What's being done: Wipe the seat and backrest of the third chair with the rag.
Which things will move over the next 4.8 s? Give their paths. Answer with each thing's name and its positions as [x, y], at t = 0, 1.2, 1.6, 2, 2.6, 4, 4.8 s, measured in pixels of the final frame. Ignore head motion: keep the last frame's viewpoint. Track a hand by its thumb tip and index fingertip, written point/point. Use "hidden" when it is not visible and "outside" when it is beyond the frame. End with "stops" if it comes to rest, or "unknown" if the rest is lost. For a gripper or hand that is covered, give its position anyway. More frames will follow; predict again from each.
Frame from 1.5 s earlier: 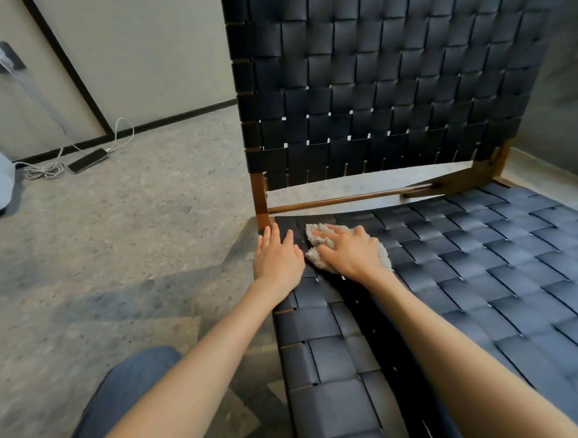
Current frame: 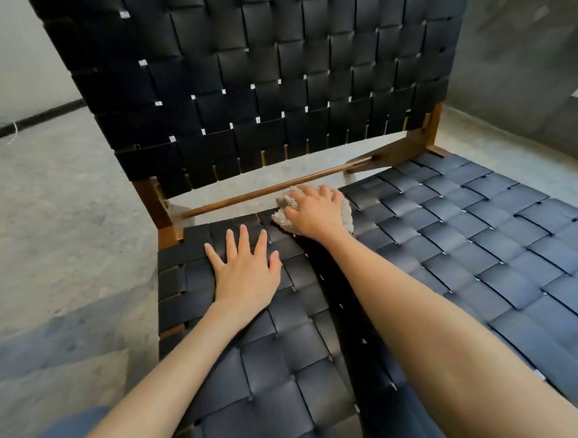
gray fluffy rag: [313, 210] [453, 323] [364, 215] [364, 197] [510, 320] [437, 180] outside
left hand: [273, 250]/[262, 224] [338, 260]/[326, 235] [325, 231]/[310, 209] [333, 223]/[319, 200] [369, 246]/[357, 215] [381, 203]/[380, 182] [465, 246]/[447, 217]
right hand: [287, 206]/[288, 190] [405, 304]/[395, 272] [335, 208]/[329, 191] [340, 186]/[345, 178] [465, 295]/[461, 266] [413, 173]/[412, 162] outside

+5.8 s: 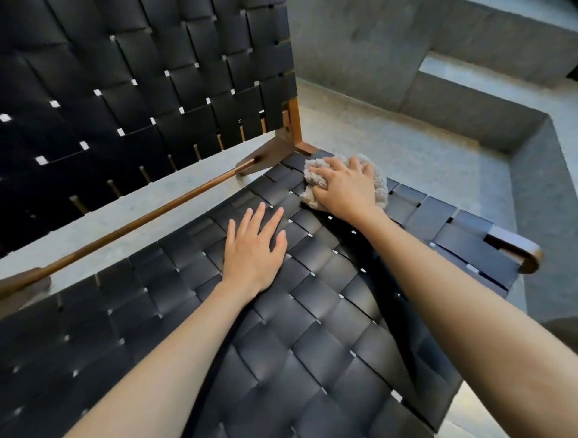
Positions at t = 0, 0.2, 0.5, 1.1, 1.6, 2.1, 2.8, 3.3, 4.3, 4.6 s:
gray fluffy rag: [344, 185] [378, 218] [382, 328] outside outside [278, 407] [287, 321] outside [30, 385] [30, 342]
left hand: [281, 231]/[279, 206] [273, 258]/[271, 232] [237, 367]/[244, 322] outside outside outside outside outside outside outside
right hand: [317, 183]/[313, 168] [345, 218]/[341, 200] [336, 324]/[331, 296] outside outside [223, 413]/[238, 360] [244, 323]/[249, 294] outside outside outside

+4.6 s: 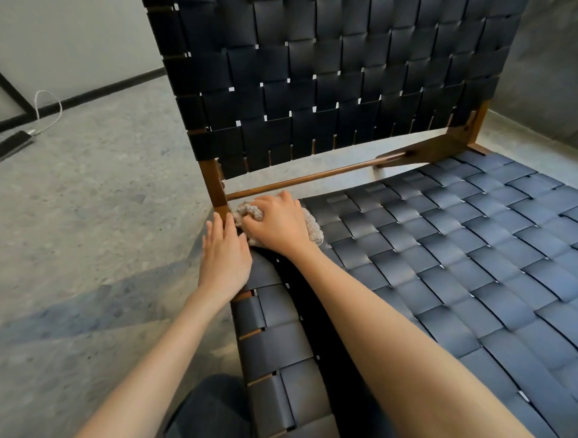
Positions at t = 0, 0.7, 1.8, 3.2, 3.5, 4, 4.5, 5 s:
gray fluffy rag: [276, 223] [374, 217] outside [447, 233] [554, 217] [545, 197] [486, 207] [495, 172]
left hand: [240, 231]/[225, 208] [303, 220]/[296, 201] [451, 254]/[436, 228] [397, 215]/[396, 193] [400, 205]/[393, 197] [395, 195]/[388, 176] stops
right hand: [244, 213]/[245, 206] [349, 203]/[346, 193] outside [411, 217]/[408, 217] [514, 195]/[517, 189] [500, 178]/[497, 177] [449, 196]/[445, 182] [458, 155]/[455, 156]

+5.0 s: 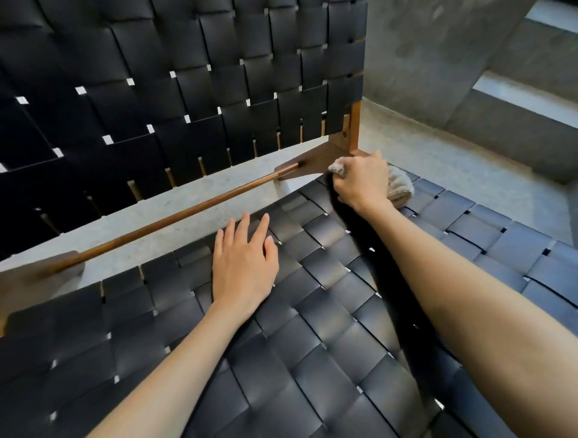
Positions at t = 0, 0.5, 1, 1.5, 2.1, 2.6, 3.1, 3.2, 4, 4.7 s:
gray fluffy rag: [379, 182] [331, 269] outside hidden hidden hidden outside outside outside outside
left hand: [270, 236]/[263, 209] [247, 280]/[245, 250] outside outside unknown
right hand: [339, 169]/[338, 169] [294, 259]/[286, 255] outside unknown

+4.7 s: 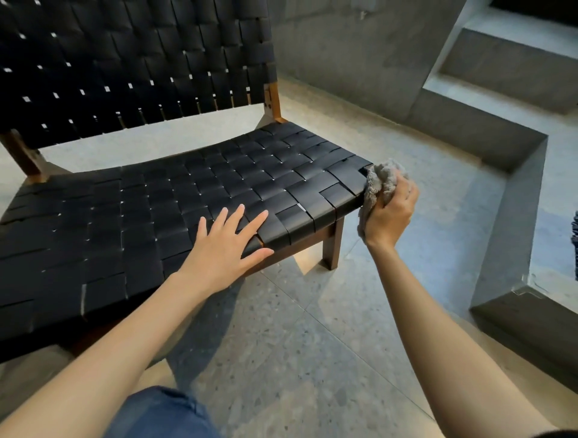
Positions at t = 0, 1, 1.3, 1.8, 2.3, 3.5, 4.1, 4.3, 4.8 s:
gray fluffy rag: [379, 194] [212, 299] [153, 372] [81, 430] [87, 412] [44, 314] [84, 343] [102, 363] [118, 383]
left hand: [270, 249]/[263, 208] [157, 327]/[173, 296] [144, 377]/[148, 354] [63, 418]/[65, 398] [22, 430]/[42, 414] [29, 320]/[14, 296] [72, 355]/[76, 338] [91, 366]/[94, 352] [108, 383]/[111, 374]
right hand: [387, 191]/[394, 174] [202, 313]/[203, 273] [138, 403]/[143, 360] [94, 407]/[87, 388] [127, 359]/[109, 370] [54, 324]/[46, 308] [91, 361]/[76, 333] [108, 372]/[91, 348] [127, 381]/[113, 378]

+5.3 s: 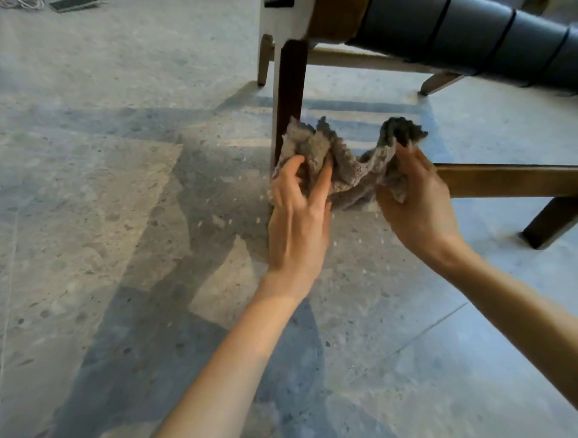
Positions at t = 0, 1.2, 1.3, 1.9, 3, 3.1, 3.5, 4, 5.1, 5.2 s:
gray fluffy rag: [348, 165] [533, 171] [556, 172] outside outside outside outside outside outside outside
left hand: [320, 201]/[323, 164] [521, 174]/[519, 154] [543, 174]/[543, 154] [577, 195]/outside outside outside/[575, 151] outside/[572, 125] outside [571, 176]/[576, 163] [572, 175]/[577, 162]
right hand: [379, 184]/[389, 141] [521, 198]/[525, 164] [539, 199]/[550, 164] outside outside outside outside outside outside outside

